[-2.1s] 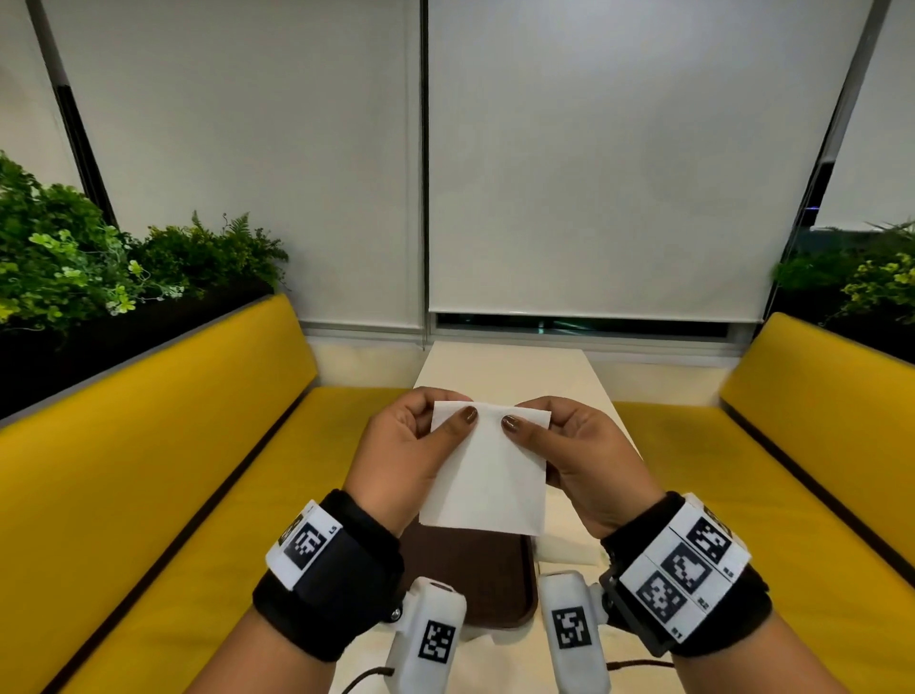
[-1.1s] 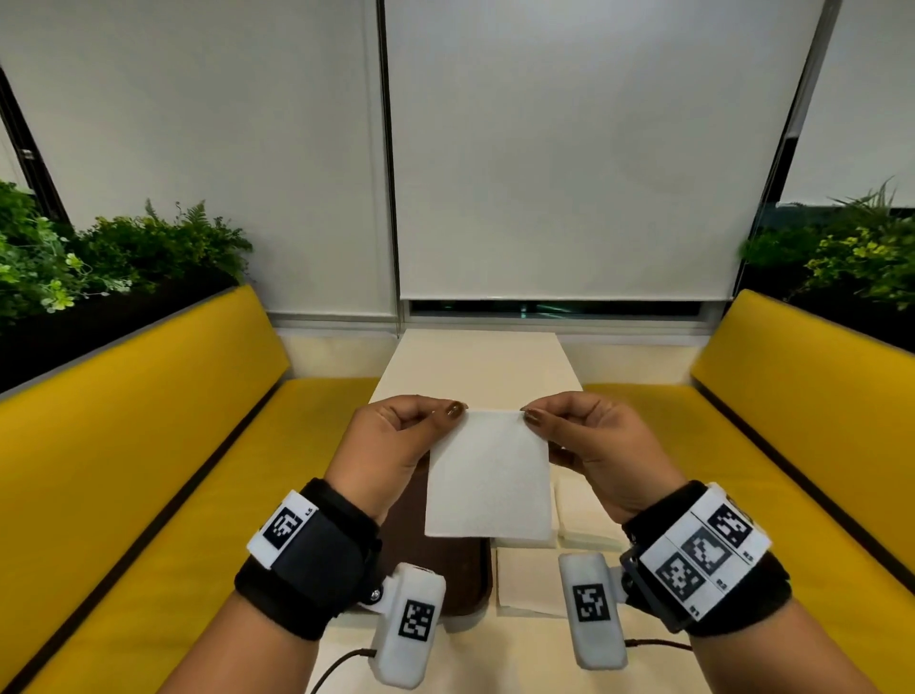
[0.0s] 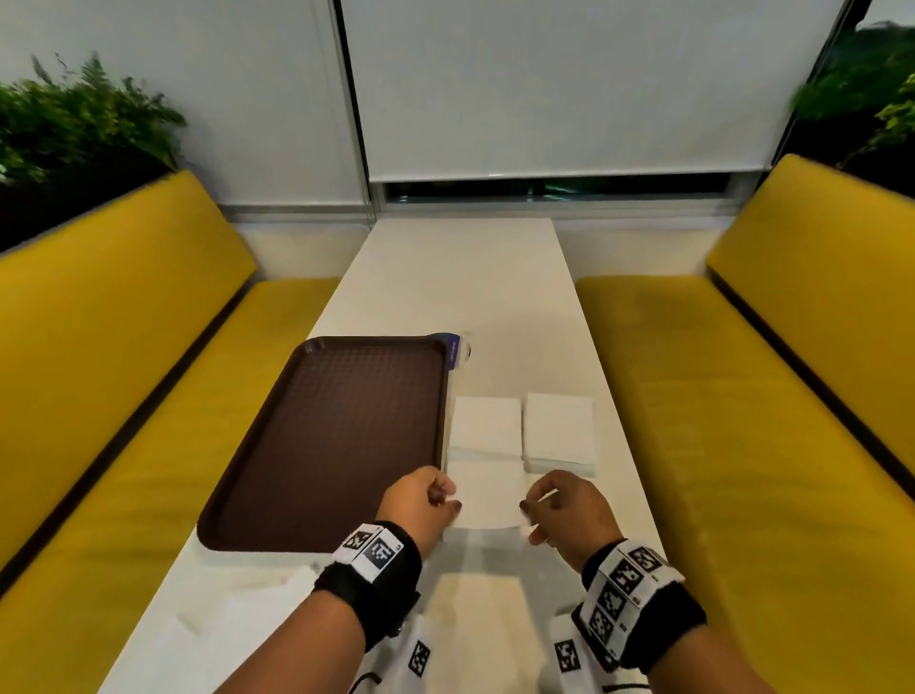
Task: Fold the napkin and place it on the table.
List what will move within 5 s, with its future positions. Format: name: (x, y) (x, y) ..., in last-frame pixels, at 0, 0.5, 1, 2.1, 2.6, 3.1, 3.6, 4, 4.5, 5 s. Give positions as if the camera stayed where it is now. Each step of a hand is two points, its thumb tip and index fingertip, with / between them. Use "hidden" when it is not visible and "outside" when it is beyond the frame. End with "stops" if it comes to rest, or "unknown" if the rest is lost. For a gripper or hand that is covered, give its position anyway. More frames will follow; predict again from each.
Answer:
white paper napkin: (486, 495) (485, 509) (476, 515) stops
white paper napkin: hidden hidden hidden outside (233, 691) (237, 602) (241, 463) (229, 436) (201, 430) (204, 456)
left hand: (457, 501)/(452, 494) (462, 512)/(456, 503) (451, 505)/(442, 502) outside (230, 637)/(228, 654) (200, 527)/(156, 488) (183, 392)/(170, 360) (154, 341)/(189, 333) (172, 372)/(210, 357) (179, 396)/(219, 381)
right hand: (525, 504)/(532, 504) (514, 516)/(513, 518) (500, 516)/(510, 509) outside/(381, 645) (344, 636)/(367, 646) (290, 552)/(296, 507) (298, 382)/(291, 376) (292, 328)/(289, 348) (246, 437)/(297, 424) (213, 429)/(269, 423)

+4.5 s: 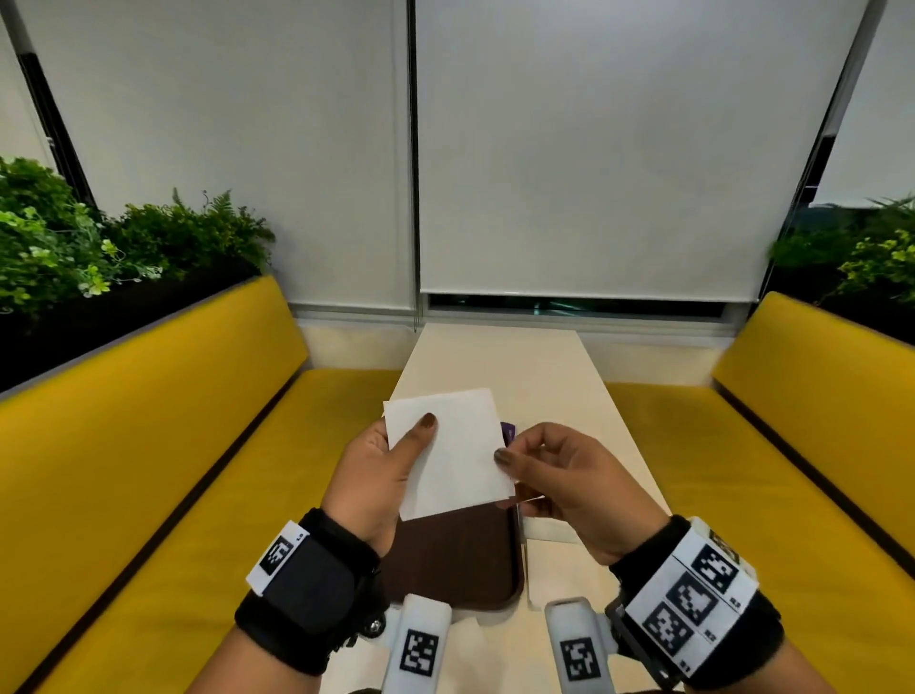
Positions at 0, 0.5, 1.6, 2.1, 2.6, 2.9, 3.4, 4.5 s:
white paper napkin: (450, 454) (455, 470) (486, 495) (484, 538) (515, 537) (558, 539) (583, 508) (564, 570)
left hand: (430, 417)/(440, 410) (437, 431)/(445, 427) (462, 471)/(468, 459) (478, 474)/(471, 470) (474, 468)/(489, 466) (505, 470)/(525, 470) (556, 511)/(555, 507) (514, 576)/(513, 578)
right hand: (499, 454)/(506, 455) (492, 445)/(487, 453) (504, 447)/(492, 438) (488, 472)/(492, 449) (539, 475)/(541, 446) (585, 473)/(591, 459) (602, 525)/(605, 529) (580, 584)/(606, 586)

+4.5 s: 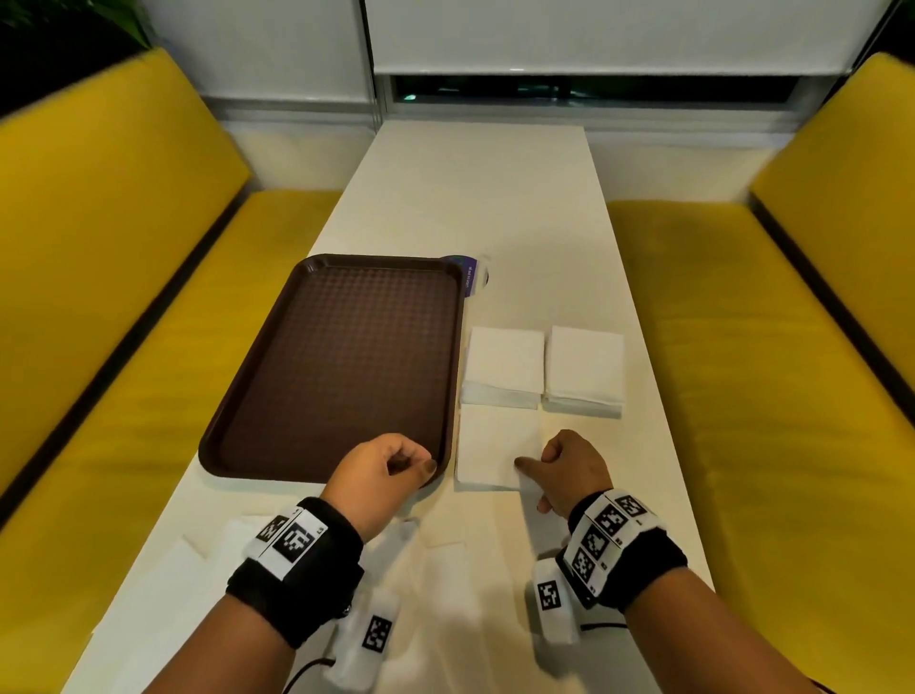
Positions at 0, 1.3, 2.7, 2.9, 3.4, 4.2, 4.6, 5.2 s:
white paper napkin: hidden (293, 658) (180, 631) (185, 629) (213, 576) (260, 640) (338, 647) (474, 587)
left hand: (430, 460)/(428, 462) (264, 609)/(239, 543) (123, 562)/(121, 574) (116, 577)/(191, 535) (173, 558)/(203, 516) (229, 564)/(245, 544) (323, 564)/(331, 558) (423, 497)/(443, 497)
right hand: (520, 458)/(549, 461) (328, 638)/(342, 621) (256, 551)/(247, 573) (257, 531)/(245, 562) (261, 575)/(272, 572) (280, 555)/(294, 529) (357, 561)/(358, 569) (529, 520)/(522, 524)

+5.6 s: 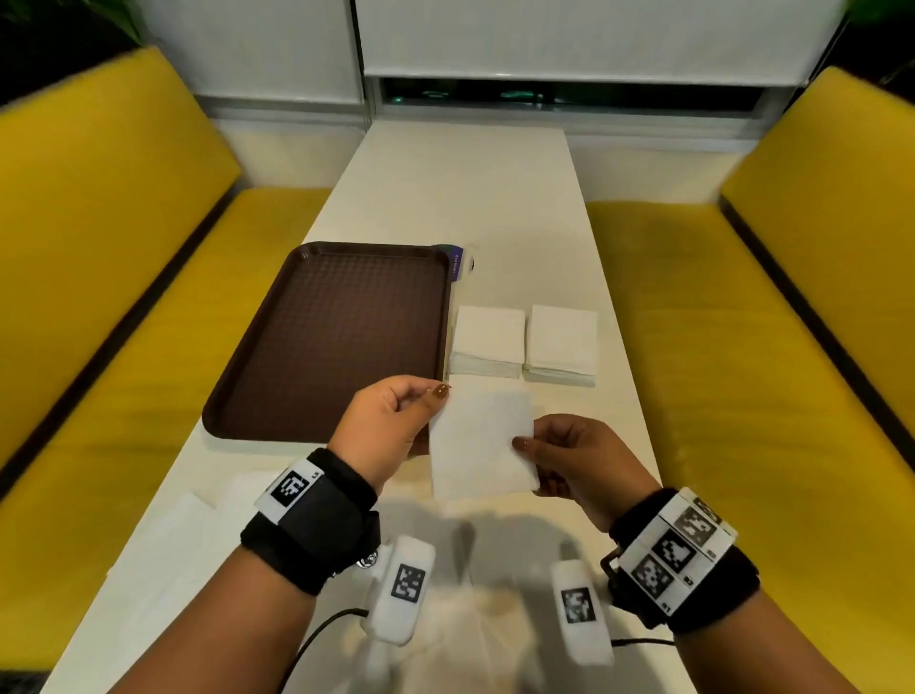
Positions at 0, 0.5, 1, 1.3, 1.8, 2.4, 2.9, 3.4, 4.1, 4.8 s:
white paper napkin: (483, 441) (488, 402) (483, 408) (486, 400) stops
white paper napkin: hidden hidden hidden hidden (328, 582) (322, 588) (315, 559) (277, 520) (261, 507) (243, 500)
left hand: (441, 390)/(451, 392) (424, 407)/(423, 403) (406, 405)/(410, 401) (365, 411)/(369, 409) (263, 519)/(256, 518) (252, 578)/(253, 537) (250, 543)/(254, 530) (247, 482)/(241, 449) (231, 457)/(225, 451) (231, 448)/(261, 431)
right hand: (516, 443)/(519, 452) (514, 408)/(521, 415) (508, 410)/(526, 409) (501, 399)/(525, 402) (367, 529)/(387, 534) (342, 556)/(375, 564) (343, 524)/(353, 537) (338, 486)/(357, 453) (347, 446)/(340, 454) (282, 514)/(298, 481)

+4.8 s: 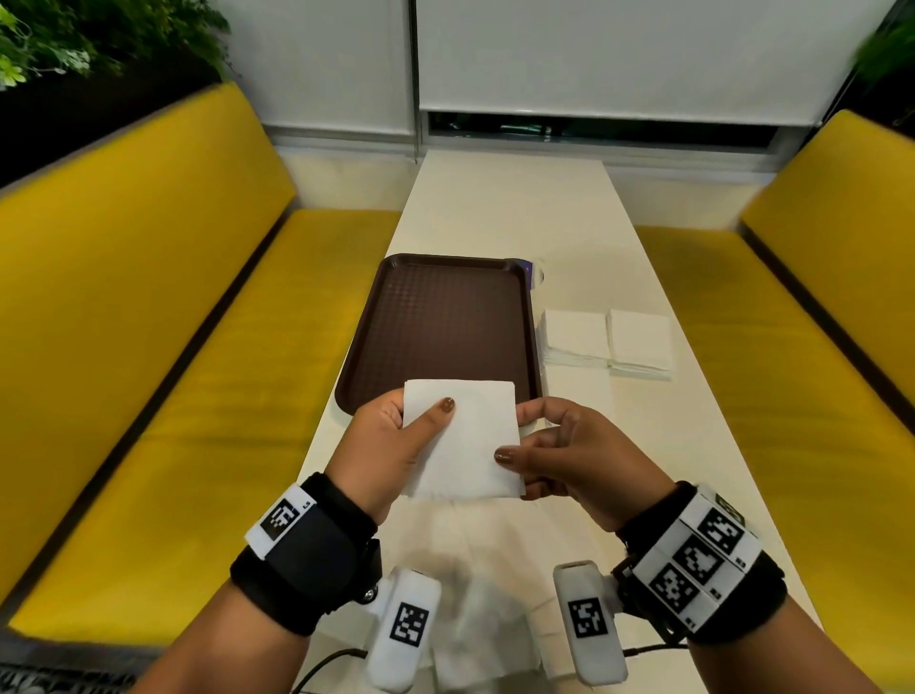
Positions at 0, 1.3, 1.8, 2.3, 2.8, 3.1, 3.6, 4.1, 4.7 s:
white paper napkin: (462, 439) (607, 440) (599, 409) (584, 389) stops
white paper napkin: hidden hidden hidden hidden hidden hidden (437, 549) (437, 549) (415, 536)
left hand: (450, 399)/(454, 392) (593, 389)/(592, 391) (571, 367)/(579, 371) (559, 390)/(561, 384) (564, 395)/(559, 391) (548, 390)/(543, 393) (423, 454)/(419, 465) (372, 532)/(344, 490) (360, 510)/(341, 523)
right hand: (498, 450)/(503, 426) (639, 398)/(631, 403) (629, 414)/(637, 416) (608, 392)/(618, 394) (605, 396)/(621, 395) (598, 393)/(617, 394) (503, 480)/(521, 485) (436, 521)/(449, 516) (437, 518)/(450, 508)

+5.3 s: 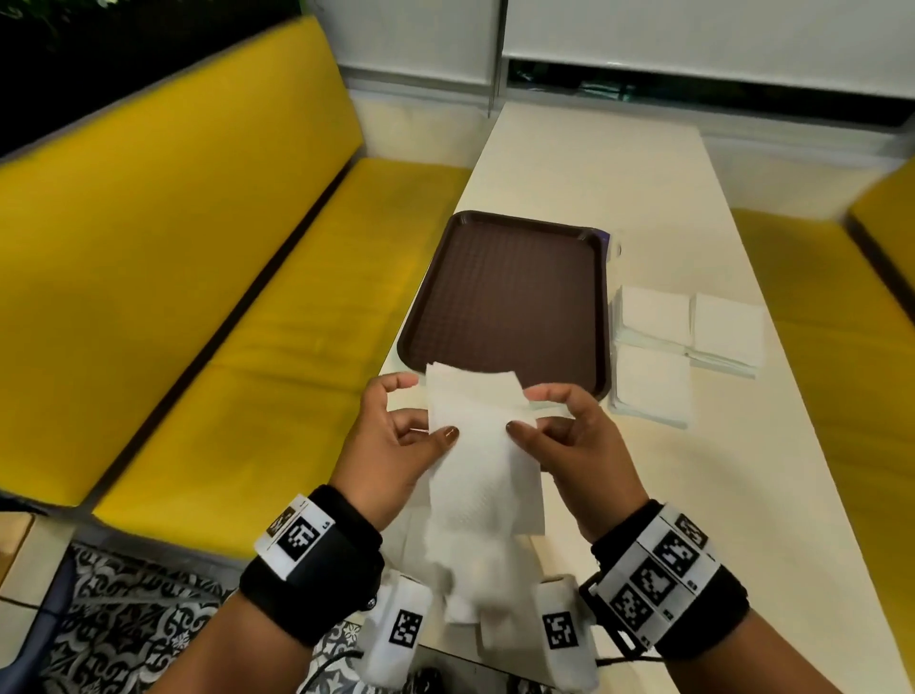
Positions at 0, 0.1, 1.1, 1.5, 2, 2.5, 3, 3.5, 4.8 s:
white paper napkin: (482, 449) (487, 444) (533, 431) (515, 409) (550, 435) (614, 455) (676, 445) (669, 406) (660, 375)
left hand: (452, 426)/(422, 382) (457, 423)/(440, 381) (535, 410)/(540, 395) (511, 397)/(512, 377) (545, 415)/(553, 389) (634, 393)/(631, 385) (741, 370)/(721, 375) (668, 386)/(664, 378) (623, 372)/(618, 369)
right hand: (509, 423)/(523, 401) (517, 422)/(525, 406) (597, 377)/(590, 391) (573, 425)/(578, 425) (591, 385)/(589, 369) (666, 399)/(656, 385) (759, 403)/(753, 408) (745, 378)/(740, 387) (684, 382)/(704, 386)

